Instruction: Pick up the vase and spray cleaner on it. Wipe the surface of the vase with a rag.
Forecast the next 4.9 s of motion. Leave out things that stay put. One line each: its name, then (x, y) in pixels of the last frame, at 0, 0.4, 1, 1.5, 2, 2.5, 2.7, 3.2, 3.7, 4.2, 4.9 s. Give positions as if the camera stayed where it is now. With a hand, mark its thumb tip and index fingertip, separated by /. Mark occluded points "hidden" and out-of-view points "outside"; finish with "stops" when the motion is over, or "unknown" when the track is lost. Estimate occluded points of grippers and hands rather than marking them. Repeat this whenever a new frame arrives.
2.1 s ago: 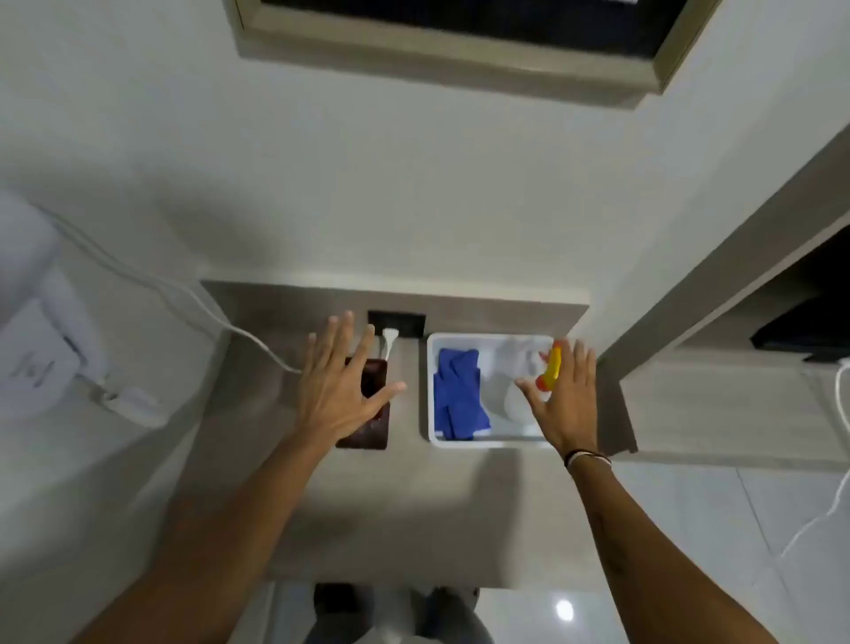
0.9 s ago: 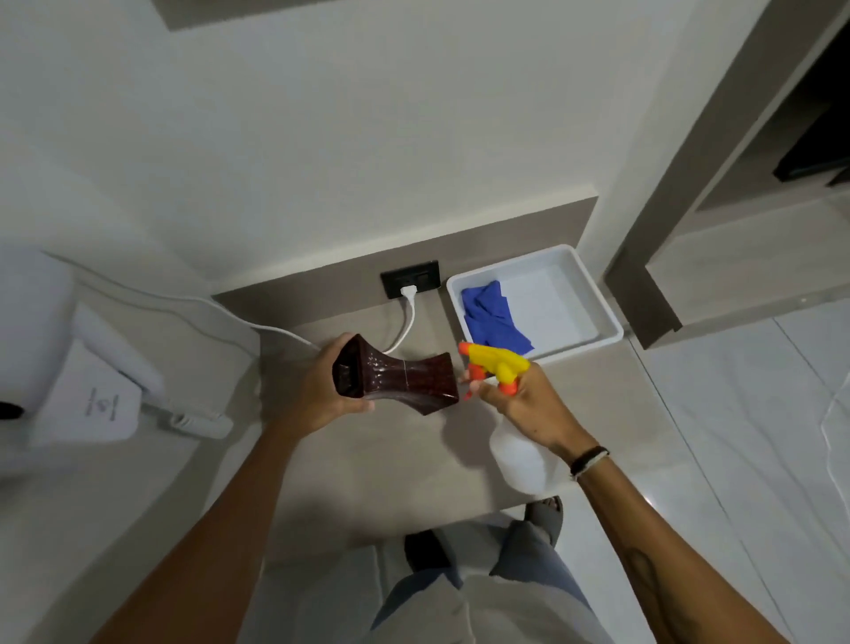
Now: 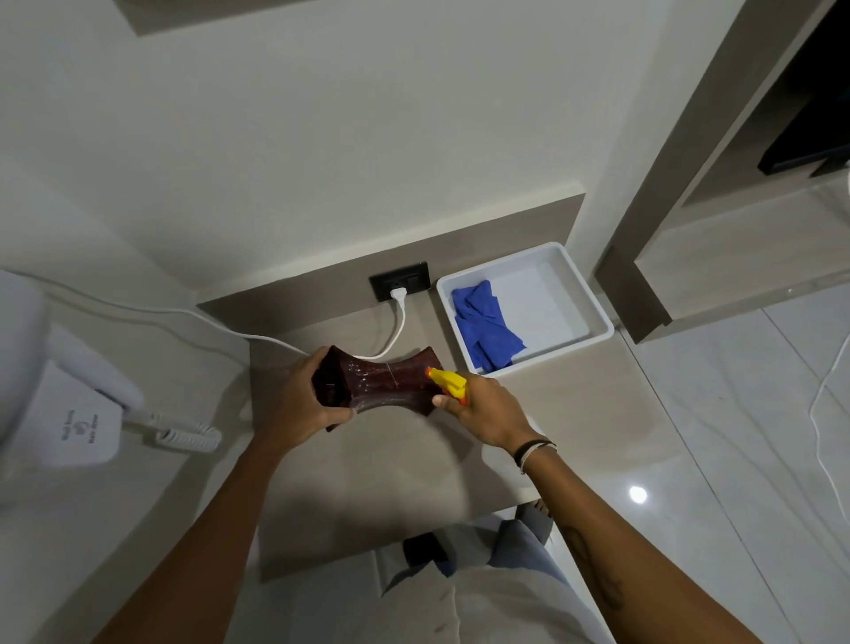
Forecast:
dark red vase: (380, 382) (371, 390) (381, 382) (374, 378) (376, 387) (378, 380) (378, 381) (379, 382) (394, 374) (406, 360) (406, 353)
spray bottle with yellow trigger head: (478, 425) (447, 430) (481, 432) (455, 431) (478, 430) (477, 437) (466, 435) (487, 428) (556, 348) (544, 289) (542, 292)
left hand: (354, 421)/(343, 363) (351, 378)/(332, 367) (351, 425)/(336, 354) (349, 373)/(332, 381) (341, 365)/(339, 356) (347, 430)/(339, 369) (353, 390)/(331, 373) (348, 376)/(332, 371) (383, 382)/(359, 351) (412, 392)/(383, 327) (413, 386)/(382, 322)
right hand: (434, 394)/(442, 377) (393, 408)/(395, 385) (436, 405)/(452, 396) (397, 411)/(410, 396) (430, 401)/(445, 389) (427, 413)/(437, 397) (415, 416)/(423, 398) (430, 409)/(448, 397) (528, 309)/(532, 301) (531, 276)/(540, 257) (466, 328)/(465, 290)

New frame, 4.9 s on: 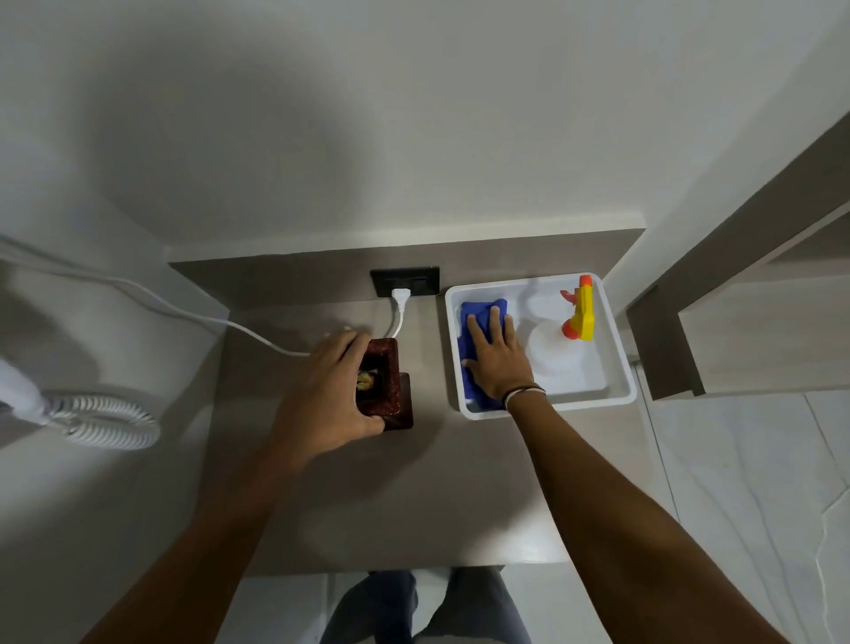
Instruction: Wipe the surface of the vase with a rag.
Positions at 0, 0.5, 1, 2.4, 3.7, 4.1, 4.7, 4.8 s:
dark red vase: (384, 385) (357, 397) (316, 404) (326, 416) (323, 419) (321, 417) (336, 423) (333, 423)
blue rag: (481, 351) (472, 352) (382, 397) (393, 407) (408, 447) (376, 427) (338, 435) (392, 423)
left hand: (385, 421)/(368, 335) (333, 442)/(327, 359) (294, 454)/(289, 369) (301, 470)/(293, 373) (301, 430)/(283, 363) (301, 472)/(297, 367) (311, 468)/(303, 393) (310, 468)/(300, 391)
right hand: (466, 355)/(475, 310) (488, 367)/(488, 314) (376, 431)/(373, 371) (412, 419)/(414, 364) (423, 451)/(427, 405) (390, 431)/(400, 377) (338, 456)/(345, 403) (378, 453)/(385, 396)

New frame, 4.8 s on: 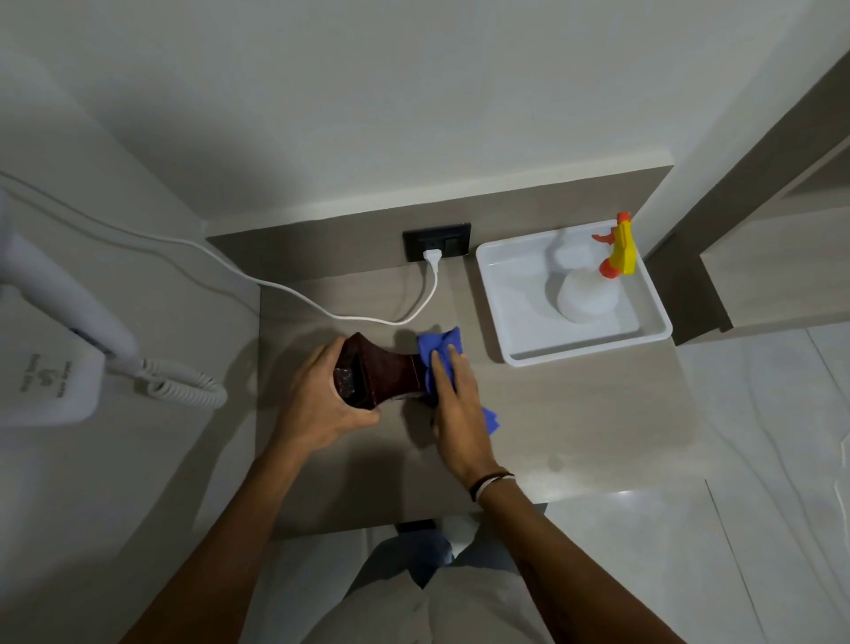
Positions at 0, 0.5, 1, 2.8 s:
dark red vase: (392, 373) (396, 380) (391, 365) (414, 361)
blue rag: (446, 370) (469, 397) (451, 358) (507, 375)
left hand: (376, 416)/(355, 346) (382, 388)/(362, 347) (366, 407)/(345, 322) (415, 359)/(376, 338)
right hand: (436, 400)/(438, 345) (491, 396)/(484, 357) (468, 370)/(470, 315) (513, 400)/(522, 345)

